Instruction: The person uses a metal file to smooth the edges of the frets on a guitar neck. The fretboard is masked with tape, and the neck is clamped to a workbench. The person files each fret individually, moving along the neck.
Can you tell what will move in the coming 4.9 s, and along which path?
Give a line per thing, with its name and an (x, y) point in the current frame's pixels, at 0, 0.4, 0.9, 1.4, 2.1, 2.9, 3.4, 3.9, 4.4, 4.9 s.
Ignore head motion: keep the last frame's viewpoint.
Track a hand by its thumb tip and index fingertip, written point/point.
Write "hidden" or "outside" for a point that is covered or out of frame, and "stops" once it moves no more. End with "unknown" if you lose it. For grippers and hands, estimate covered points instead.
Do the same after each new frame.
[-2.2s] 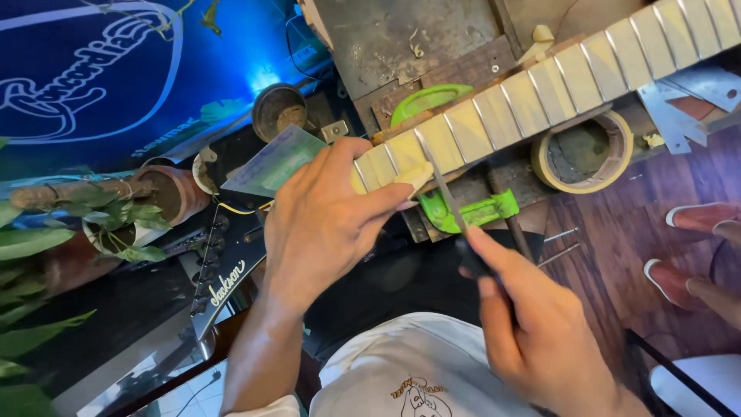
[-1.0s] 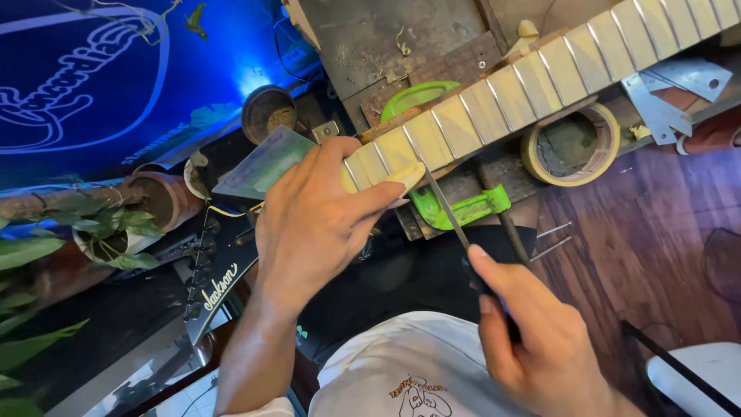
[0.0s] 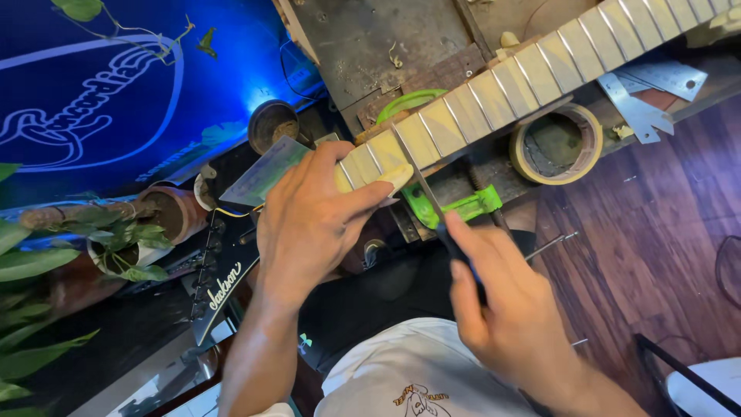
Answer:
metal fret file with black and blue handle: (439, 213) (420, 180) (417, 177) (429, 193) (428, 200) (436, 221) (437, 211) (422, 192) (462, 218) (479, 235)
small folded wad of masking tape: (397, 176) (394, 168) (392, 169) (396, 176) (397, 178) (395, 170) (391, 164) (385, 161) (396, 161) (418, 161)
left hand: (384, 198)/(387, 189) (391, 196)/(382, 186) (390, 197)/(382, 192) (388, 199)/(384, 181) (381, 201)/(387, 191) (380, 201)/(386, 183) (384, 198)/(379, 178) (385, 198)/(377, 175) (391, 197)/(383, 173) (411, 193)/(409, 173)
right hand: (461, 267)/(452, 221) (440, 235)/(431, 183) (439, 229)/(431, 178) (462, 243)/(450, 198) (455, 249)/(444, 202) (449, 276)/(442, 230) (445, 273)/(436, 219) (428, 255)/(424, 198) (474, 267)/(468, 227) (492, 283)/(486, 245)

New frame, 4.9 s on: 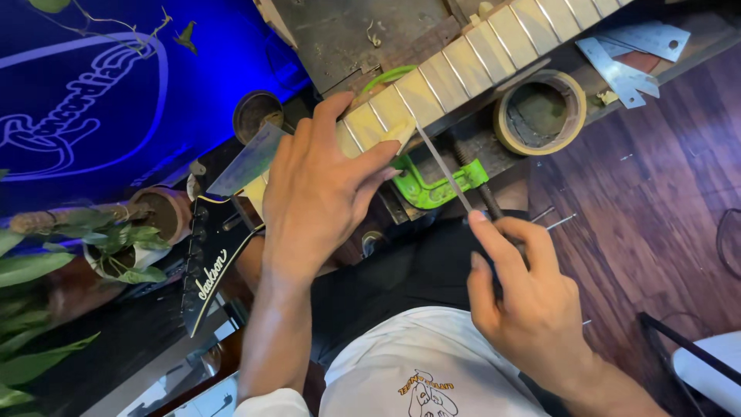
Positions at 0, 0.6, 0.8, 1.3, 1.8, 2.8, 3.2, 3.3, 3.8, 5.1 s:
metal fret file with black and blue handle: (467, 206) (440, 165) (454, 189) (446, 184) (426, 141) (450, 186) (449, 181) (464, 209) (432, 155) (454, 188)
right hand: (482, 255)/(474, 216) (454, 220)/(448, 169) (469, 243)/(464, 195) (461, 239)/(453, 192) (443, 207)/(437, 153) (462, 236)/(455, 185) (465, 239)/(456, 187) (478, 253)/(465, 208) (451, 228)/(432, 164) (461, 234)/(457, 189)

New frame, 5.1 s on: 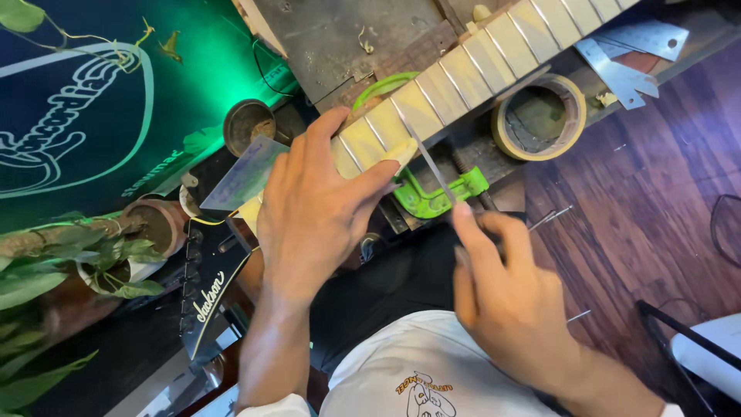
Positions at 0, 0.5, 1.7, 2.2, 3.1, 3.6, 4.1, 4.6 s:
metal fret file with black and blue handle: (453, 200) (455, 193) (425, 148) (427, 146) (458, 201) (467, 216) (470, 226) (454, 196)
right hand: (462, 247)/(457, 202) (485, 243)/(476, 196) (458, 200)/(443, 151) (467, 194)/(446, 146) (489, 244)/(470, 193) (498, 258)/(479, 205) (497, 261)/(481, 212) (483, 233)/(467, 188)

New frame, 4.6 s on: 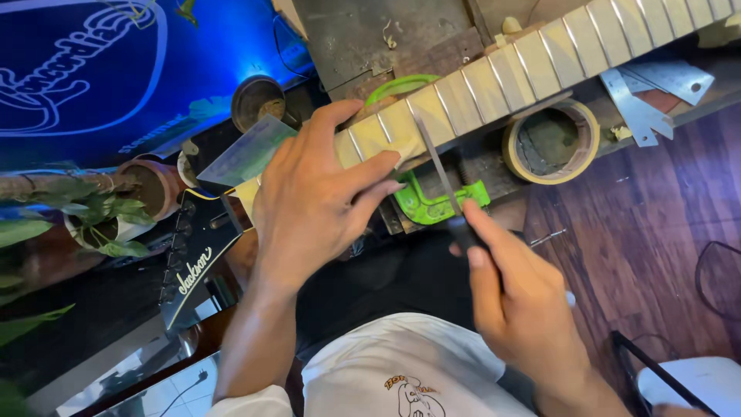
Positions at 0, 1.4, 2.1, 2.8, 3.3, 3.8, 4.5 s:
metal fret file with black and blue handle: (455, 207) (446, 189) (468, 238) (440, 166) (454, 207) (456, 198) (448, 214)
right hand: (478, 249)/(469, 202) (466, 241)/(460, 193) (491, 283)/(486, 232) (469, 222)/(458, 168) (485, 255)/(472, 201) (484, 244)/(475, 191) (470, 271)/(457, 220)

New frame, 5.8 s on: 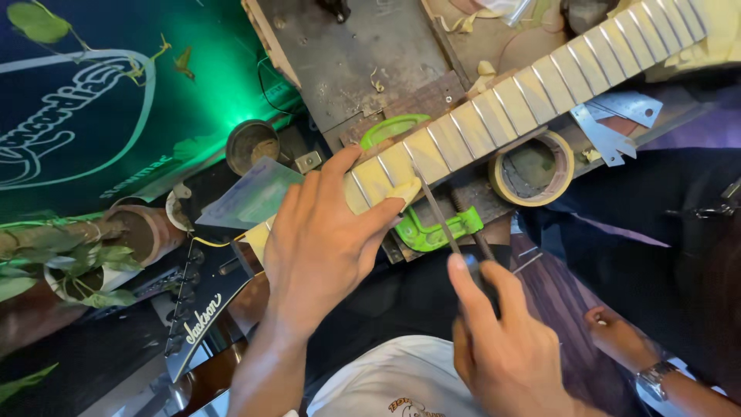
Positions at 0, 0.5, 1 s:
metal fret file with black and blue handle: (455, 247) (460, 253) (453, 232)
right hand: (476, 311)/(455, 259) (470, 312)/(462, 258) (465, 301)/(455, 241)

